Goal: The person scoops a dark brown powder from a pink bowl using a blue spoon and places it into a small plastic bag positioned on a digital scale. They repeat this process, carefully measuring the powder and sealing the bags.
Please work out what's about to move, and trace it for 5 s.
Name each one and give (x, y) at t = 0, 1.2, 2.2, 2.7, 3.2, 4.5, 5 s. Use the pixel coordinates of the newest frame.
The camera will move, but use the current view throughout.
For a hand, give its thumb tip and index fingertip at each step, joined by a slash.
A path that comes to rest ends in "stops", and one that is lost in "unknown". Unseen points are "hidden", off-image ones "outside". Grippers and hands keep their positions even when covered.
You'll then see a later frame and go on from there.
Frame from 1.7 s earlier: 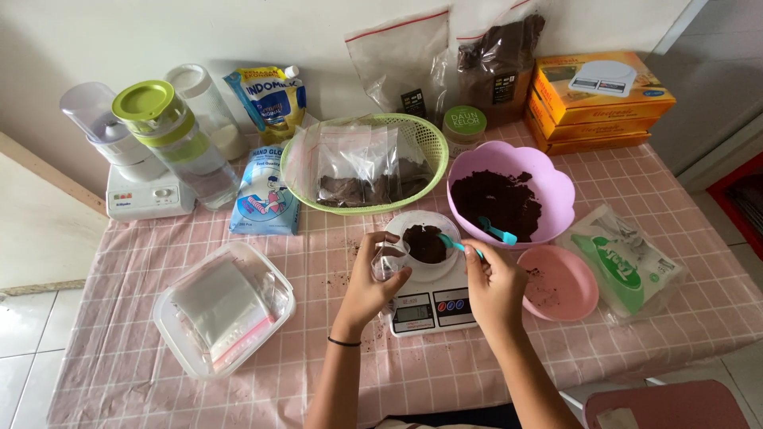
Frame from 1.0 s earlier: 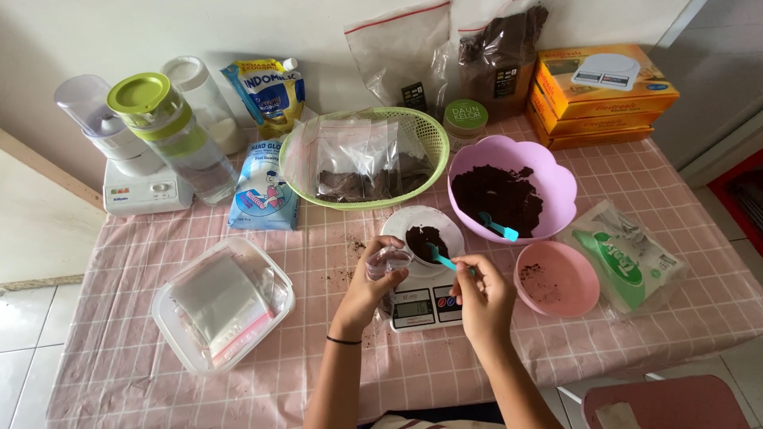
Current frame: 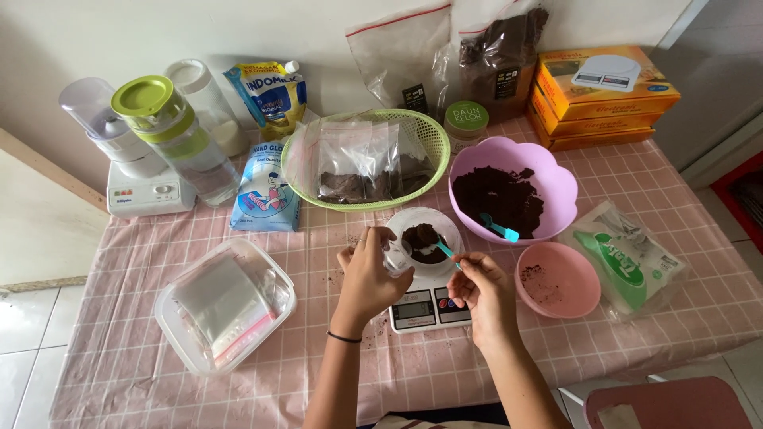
small turquoise spoon: (446, 249) (417, 273) (451, 241) (434, 263) (442, 256) (429, 256) (452, 257)
small clear plastic bag: (395, 261) (396, 261) (379, 265) (384, 270) stops
left hand: (411, 275)/(393, 244) (405, 272)/(391, 241) (404, 263)/(376, 240) (410, 270)/(387, 243) (419, 278)/(391, 244) (414, 273)/(384, 233) (410, 271)/(385, 236)
right hand: (464, 263)/(456, 259) (427, 293)/(424, 287) (460, 250)/(459, 245) (447, 273)/(442, 269) (461, 262)/(458, 261) (459, 274)/(451, 262) (472, 262)/(465, 255)

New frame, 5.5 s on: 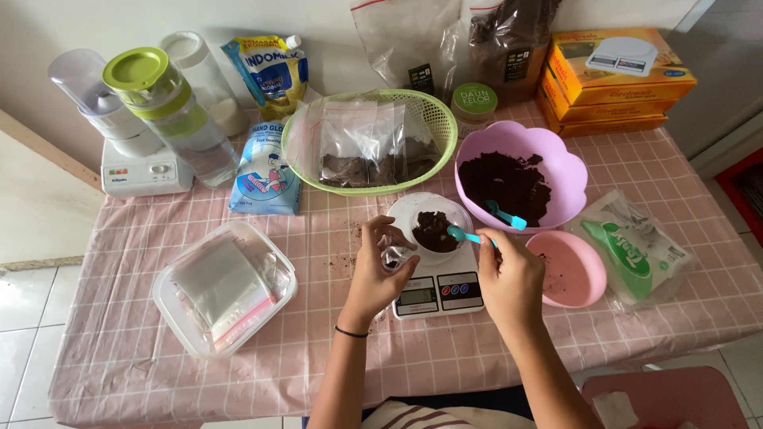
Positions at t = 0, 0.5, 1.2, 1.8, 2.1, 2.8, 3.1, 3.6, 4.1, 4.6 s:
small turquoise spoon: (472, 237) (446, 251) (452, 247) (437, 255) (436, 256) (417, 272) (413, 264) (438, 249) (460, 235) (474, 230)
small clear plastic bag: (395, 256) (401, 261) (392, 261) (397, 255) (397, 255) (405, 255) (400, 255) (407, 255) (408, 248) (394, 252)
left hand: (419, 260)/(394, 222) (426, 267)/(404, 224) (417, 276)/(391, 228) (405, 267)/(380, 212) (407, 264)/(380, 211) (415, 270)/(391, 216) (410, 269)/(385, 217) (414, 257)/(390, 215) (420, 254)/(395, 213) (412, 261)/(382, 218)
right hand: (486, 237)/(479, 234) (462, 261)/(452, 257) (471, 255)/(466, 251) (459, 262)/(455, 255) (455, 265)/(450, 260) (434, 279)/(427, 267) (447, 276)/(434, 267) (480, 255)/(470, 248) (500, 246)/(488, 234) (494, 244)/(492, 228)

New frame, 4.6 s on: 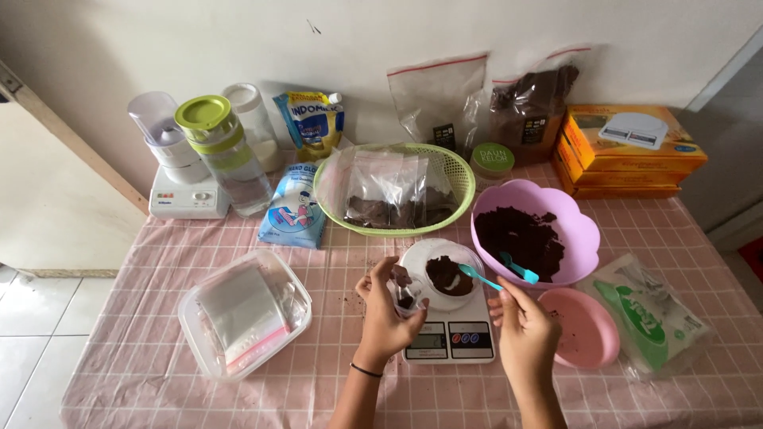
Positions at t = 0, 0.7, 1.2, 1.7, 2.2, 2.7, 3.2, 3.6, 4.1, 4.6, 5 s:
small turquoise spoon: (484, 280) (465, 277) (475, 277) (459, 297) (458, 295) (463, 287) (447, 299) (432, 307) (471, 260) (480, 271) (478, 288)
small clear plastic bag: (407, 294) (408, 296) (410, 297) (411, 301) (419, 308) (413, 287) (413, 289) (411, 290) (414, 296) (417, 302) (422, 305)
left hand: (422, 304)/(397, 261) (427, 303)/(409, 267) (430, 304)/(413, 271) (433, 307)/(419, 280) (437, 318)/(427, 288) (428, 297)/(404, 271) (429, 298)/(403, 271) (422, 306)/(406, 275) (430, 307)/(405, 279) (427, 318)/(411, 288) (431, 323)/(417, 290)
right hand: (503, 296)/(501, 279) (483, 298)/(484, 282) (492, 293)/(489, 277) (478, 309)/(471, 304) (473, 306)/(467, 305) (486, 303)/(479, 300) (467, 312)/(464, 310) (450, 321)/(447, 309) (496, 259)/(494, 259) (500, 263)/(498, 269) (499, 279)/(499, 285)

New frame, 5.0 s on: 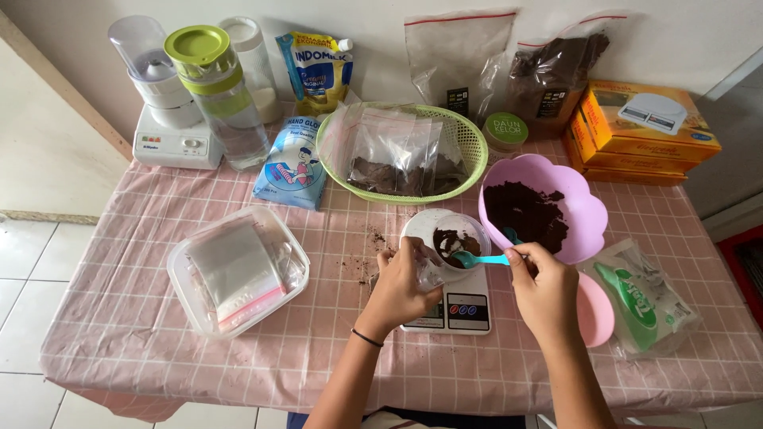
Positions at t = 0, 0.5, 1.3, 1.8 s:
small turquoise spoon: (488, 260) (486, 233) (493, 258) (465, 266)
left hand: (436, 292)/(424, 258) (436, 295)/(431, 251) (440, 297)/(445, 261) (440, 300)/(450, 270)
right hand: (511, 253)/(510, 259) (499, 228)/(496, 233) (515, 256)/(515, 261) (470, 284)/(470, 273)

